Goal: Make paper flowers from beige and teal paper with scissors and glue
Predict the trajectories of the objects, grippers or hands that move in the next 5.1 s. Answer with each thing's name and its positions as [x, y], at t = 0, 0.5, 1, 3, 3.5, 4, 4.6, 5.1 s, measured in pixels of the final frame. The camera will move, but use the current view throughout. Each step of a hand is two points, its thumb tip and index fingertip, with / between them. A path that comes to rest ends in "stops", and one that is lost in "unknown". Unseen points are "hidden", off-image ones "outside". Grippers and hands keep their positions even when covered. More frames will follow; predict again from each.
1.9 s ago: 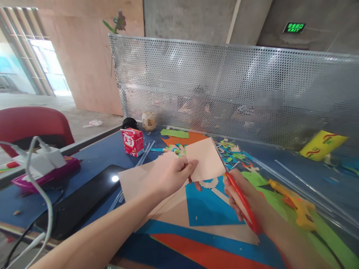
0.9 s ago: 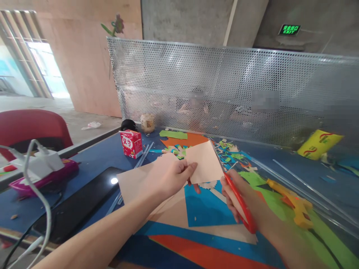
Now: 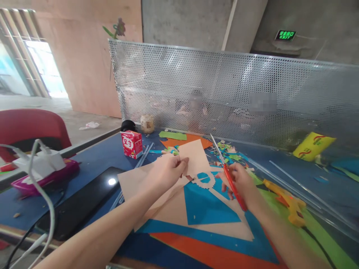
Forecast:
red-handled scissors: [217, 180] [206, 179] [206, 180] hidden hidden hidden [225, 185] [227, 185]
beige paper square: [194, 158] [173, 145] [171, 145] [183, 143] [191, 148] [191, 146] stops
left hand: [185, 160]/[184, 173] [167, 154]/[169, 155] [167, 154]/[169, 154] [184, 151]/[185, 163] [191, 157]/[188, 171] [190, 155]/[188, 170] [189, 155]/[188, 168] [189, 154]/[189, 163]

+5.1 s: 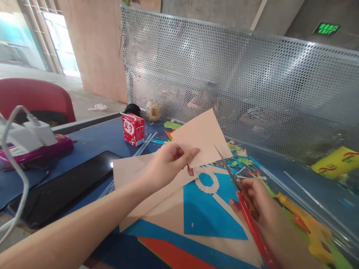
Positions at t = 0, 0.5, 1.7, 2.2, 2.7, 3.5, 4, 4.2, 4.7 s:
red-handled scissors: [241, 197] [252, 208] [245, 202] [239, 197] [236, 195] [236, 196] stops
beige paper square: [204, 139] [214, 138] [209, 139] [205, 143] [204, 144] [204, 148] [206, 153] [205, 154] [207, 159]
left hand: [199, 151]/[197, 161] [199, 153]/[203, 163] [200, 150]/[200, 159] [201, 151]/[193, 167] [201, 152]/[192, 168] [200, 157]/[191, 174] [204, 163]/[189, 185] [205, 163]/[194, 177] [200, 157]/[189, 176]
right hand: [229, 195]/[237, 193] [232, 205]/[244, 190] [230, 202]/[240, 198] [229, 195]/[236, 201] [225, 194]/[234, 202] [224, 193]/[236, 203] [224, 193]/[234, 200] [222, 195]/[234, 203] [221, 194]/[230, 200]

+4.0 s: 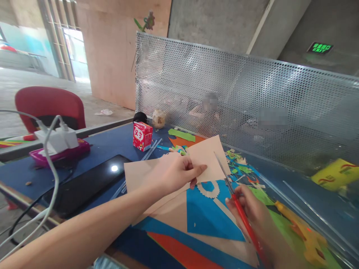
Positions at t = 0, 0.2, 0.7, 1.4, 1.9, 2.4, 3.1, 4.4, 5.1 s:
red-handled scissors: [234, 198] [233, 199] [232, 199] [232, 199] [233, 200] [233, 198] [224, 206] [249, 189] [244, 194]
beige paper square: [208, 159] [207, 160] [208, 165] [208, 171] [211, 177] [211, 181] [164, 236] [164, 236] [177, 223]
narrow beige paper strip: hidden hidden hidden [224, 163] [225, 166] [227, 170] [209, 172] [202, 213] [202, 213]
left hand: [206, 167]/[193, 187] [207, 168]/[197, 180] [203, 162]/[193, 179] [206, 168]/[197, 189] [213, 173]/[199, 198] [211, 177]/[196, 198] [204, 161]/[203, 154] [188, 205]/[192, 195] [190, 204]/[194, 188]
right hand: [223, 195]/[233, 203] [221, 197]/[232, 205] [221, 196]/[229, 203] [221, 195]/[230, 204] [220, 195]/[229, 203] [220, 195]/[227, 201] [212, 207]/[225, 209] [233, 183]/[243, 188] [229, 185]/[242, 191]

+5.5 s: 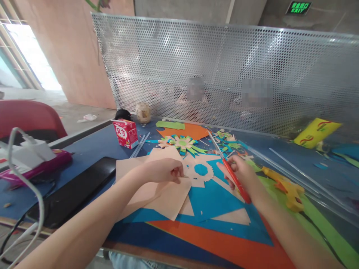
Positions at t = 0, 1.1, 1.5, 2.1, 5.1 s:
narrow beige paper strip: [194, 182] [194, 142] [193, 149] [210, 161] [182, 147]
left hand: [180, 181]/[180, 178] [186, 151]/[184, 150] [188, 151]/[190, 147] [199, 163]/[200, 153] [189, 145]/[183, 152]
right hand: [217, 162]/[227, 167] [220, 159]/[227, 162] [217, 163]/[228, 160] [209, 172]/[220, 167] unknown

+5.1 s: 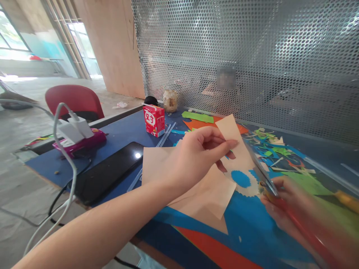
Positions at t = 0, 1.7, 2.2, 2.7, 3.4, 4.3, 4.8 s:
narrow beige paper strip: [235, 143] [234, 141] [234, 141] [234, 142] [231, 134] [232, 137] [232, 137]
left hand: [247, 143]/[231, 150] [238, 138]/[226, 145] [236, 136]/[227, 143] [237, 138]/[226, 144] [238, 135]/[230, 141] [236, 136]/[231, 151] [235, 137]/[233, 151]

